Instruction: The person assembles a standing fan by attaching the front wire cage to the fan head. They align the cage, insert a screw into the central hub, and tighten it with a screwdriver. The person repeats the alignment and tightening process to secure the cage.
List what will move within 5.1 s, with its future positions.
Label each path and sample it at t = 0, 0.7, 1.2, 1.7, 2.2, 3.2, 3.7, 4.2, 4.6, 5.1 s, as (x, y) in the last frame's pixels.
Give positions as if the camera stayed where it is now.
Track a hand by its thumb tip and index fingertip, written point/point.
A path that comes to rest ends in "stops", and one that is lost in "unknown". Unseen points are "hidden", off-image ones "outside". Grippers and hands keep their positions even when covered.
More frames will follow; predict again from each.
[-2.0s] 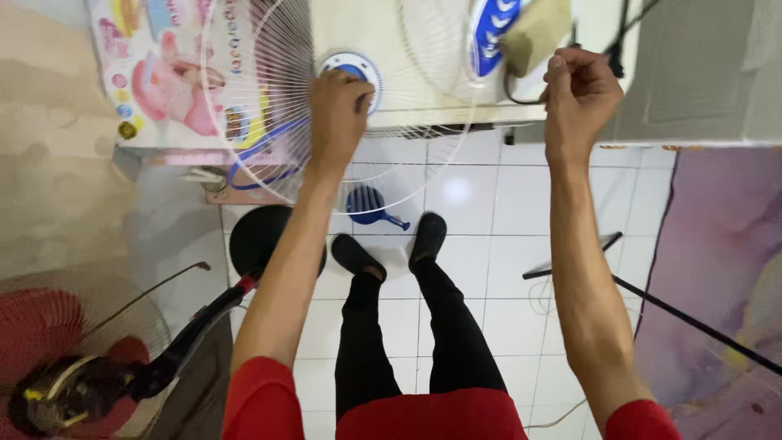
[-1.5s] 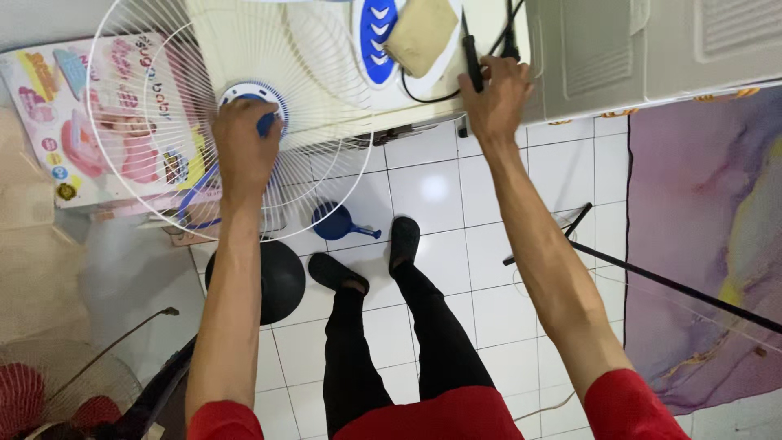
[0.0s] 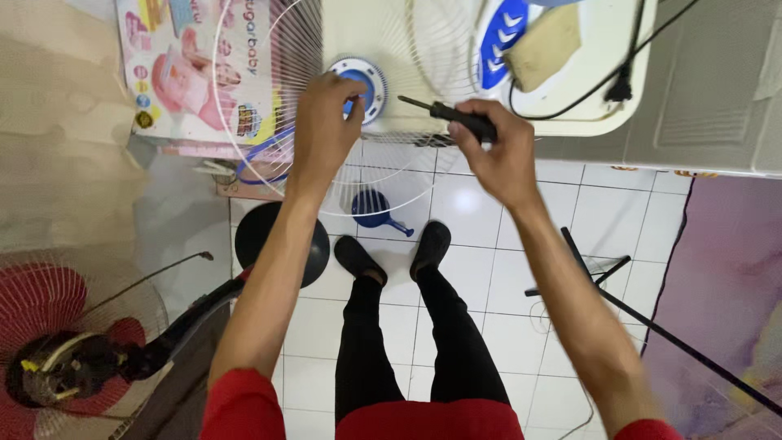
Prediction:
white wire fan cage with blue hub: (354, 90) (350, 80) stops
black-handled screwdriver: (450, 115) (418, 75) (408, 78) (400, 77) (386, 74) (380, 69) (372, 67) stops
right hand: (453, 126)/(463, 108) (424, 81)/(426, 66) (411, 85)/(416, 71) (409, 87)/(406, 71) (383, 77)/(402, 74) (369, 73)/(382, 66) (356, 78)/(381, 73) (360, 80)/(382, 76) (360, 77)/(384, 78) (354, 77)/(380, 72)

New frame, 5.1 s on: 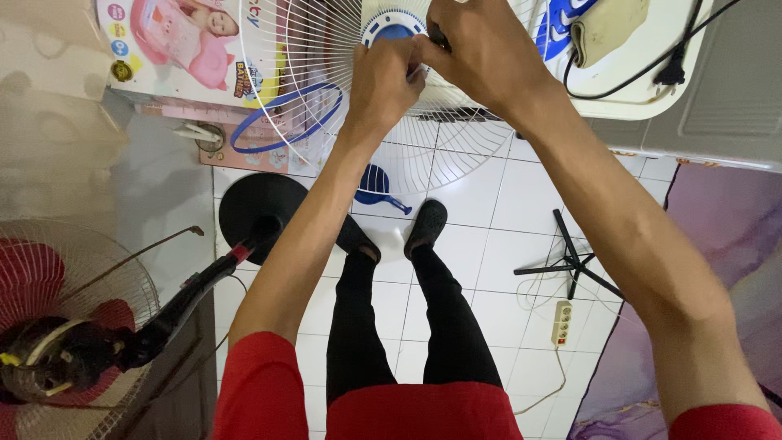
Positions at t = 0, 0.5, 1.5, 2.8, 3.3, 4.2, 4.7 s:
left hand: (422, 71)/(426, 62) (418, 57)/(424, 59) (427, 70)/(426, 57) (429, 74)/(427, 60) (429, 76)/(427, 53) (430, 84)/(430, 48) (431, 84)/(426, 46)
right hand: (415, 46)/(443, 43) (418, 42)/(443, 44) (434, 35)/(452, 4) (442, 29)/(468, 15) (437, 50)/(462, 20) (432, 45)/(458, 11) (435, 36)/(467, 33)

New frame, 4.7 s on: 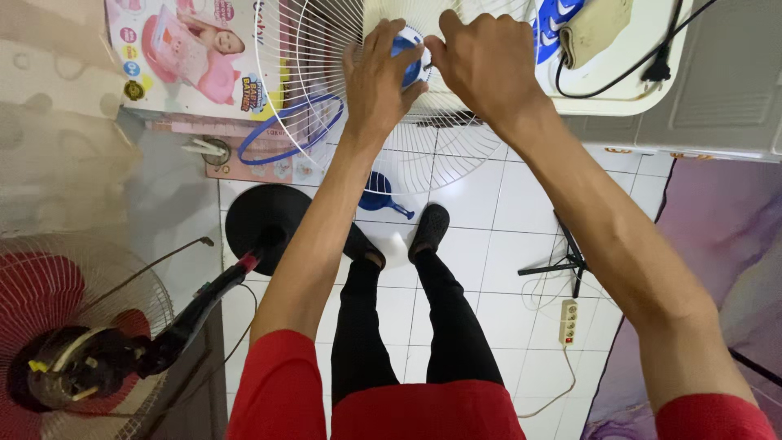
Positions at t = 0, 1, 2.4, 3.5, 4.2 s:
left hand: (426, 88)/(421, 52) (426, 90)/(421, 55) (427, 91)/(424, 56) (427, 92)/(423, 58) (288, 96)/(230, 73)
right hand: (428, 42)/(459, 38) (425, 48)/(446, 18) (441, 68)/(464, 47) (421, 55)/(439, 36) (436, 58)/(448, 49)

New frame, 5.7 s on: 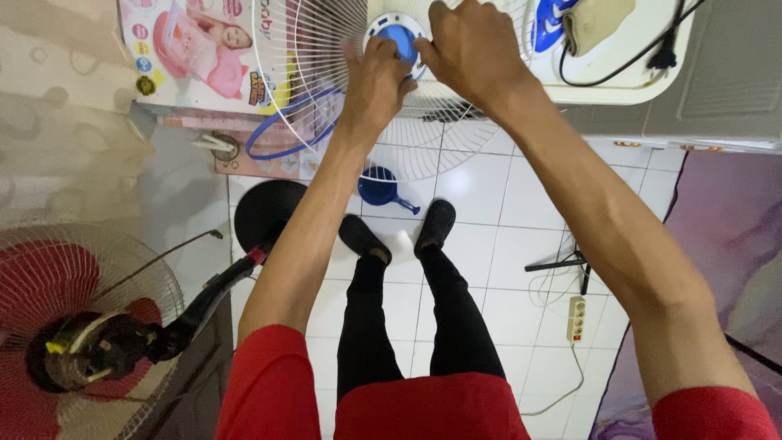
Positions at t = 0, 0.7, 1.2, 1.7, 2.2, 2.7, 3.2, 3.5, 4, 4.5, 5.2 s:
white wire fan cage with blue hub: (396, 45) (400, 53) (401, 55) (401, 59) (403, 59) (402, 60) (401, 58) (399, 56) (399, 55) (400, 60) (401, 62)
black-handled screwdriver: hidden hidden (431, 62) (431, 70) (437, 73) (441, 76) (425, 80) hidden hidden hidden (427, 77)
left hand: (414, 87)/(409, 77) (408, 92)/(408, 54) (406, 90)/(415, 40) stops
right hand: (419, 45)/(446, 36) (418, 60)/(443, 53) (422, 66)/(439, 55) (422, 54)/(442, 56) (436, 63)/(452, 54) (426, 63)/(444, 67) (424, 81)/(441, 69) (421, 66)/(437, 60) (416, 65)/(434, 58) (426, 70)/(452, 59) (427, 79)/(434, 64)

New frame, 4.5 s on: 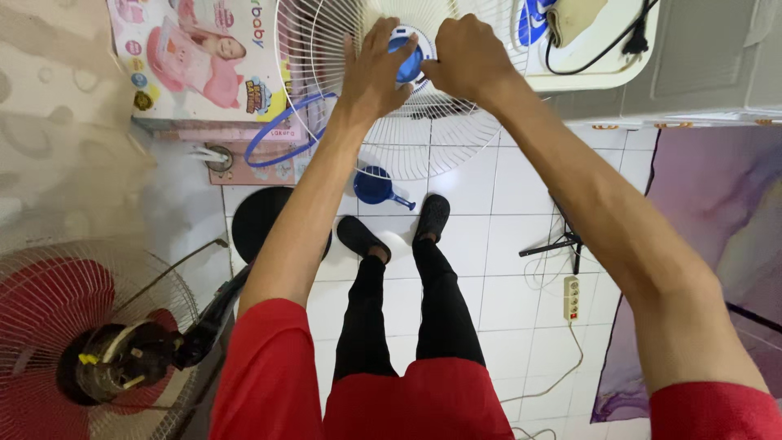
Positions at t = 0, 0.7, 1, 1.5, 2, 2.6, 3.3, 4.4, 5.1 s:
black-handled screwdriver: hidden (432, 73) (429, 74) hidden hidden hidden hidden (444, 65) (599, 42)
left hand: (410, 88)/(415, 38) (408, 90)/(414, 40) (409, 91)/(414, 40) (406, 89)/(414, 37) (411, 98)/(418, 38) (409, 100)/(416, 45) (407, 103)/(417, 46) (409, 104)/(417, 44) (410, 93)/(408, 53)
right hand: (428, 66)/(452, 55) (431, 75)/(438, 60) (424, 65)/(444, 52) (433, 70)/(438, 63) (423, 73)/(427, 67) (427, 66)/(427, 64) (425, 66)/(424, 58) (439, 66)/(450, 64) (596, 58)/(597, 49)

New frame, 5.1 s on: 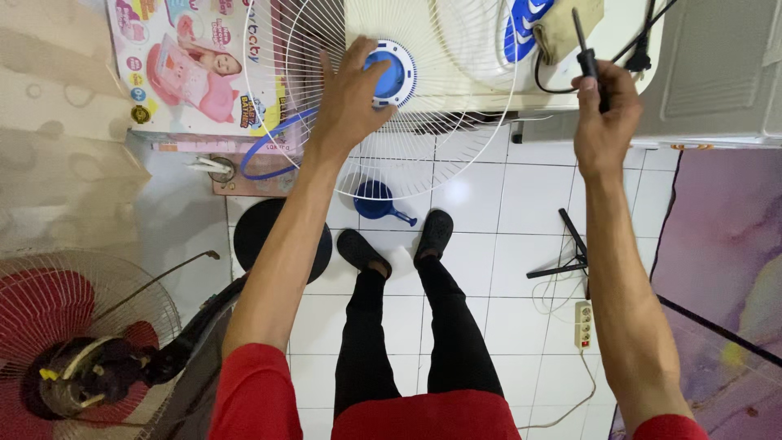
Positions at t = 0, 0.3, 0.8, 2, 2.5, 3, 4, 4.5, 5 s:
white wire fan cage with blue hub: (384, 73) (386, 73) (382, 74) (393, 70) (393, 70) (393, 70) (392, 121) (324, 213) (301, 258)
black-handled screwdriver: (586, 59) (556, 63) (535, 69) (624, 77) (627, 80) (629, 71) (589, 98) stops
left hand: (393, 107)/(390, 68) (395, 85)/(395, 83) (398, 83)/(398, 80) (541, 87)/(544, 76) (568, 78)/(570, 78) (587, 91)/(587, 87) (291, 246)/(265, 229) (215, 285)/(245, 252) (261, 333)/(291, 275)
right hand: (583, 76)/(585, 66) (558, 86)/(560, 74) (536, 90)/(541, 77) (613, 91)/(620, 85) (611, 90)/(626, 79) (610, 85)/(632, 68) (514, 141)/(518, 114) (489, 200)/(485, 165) (485, 223)/(482, 178)

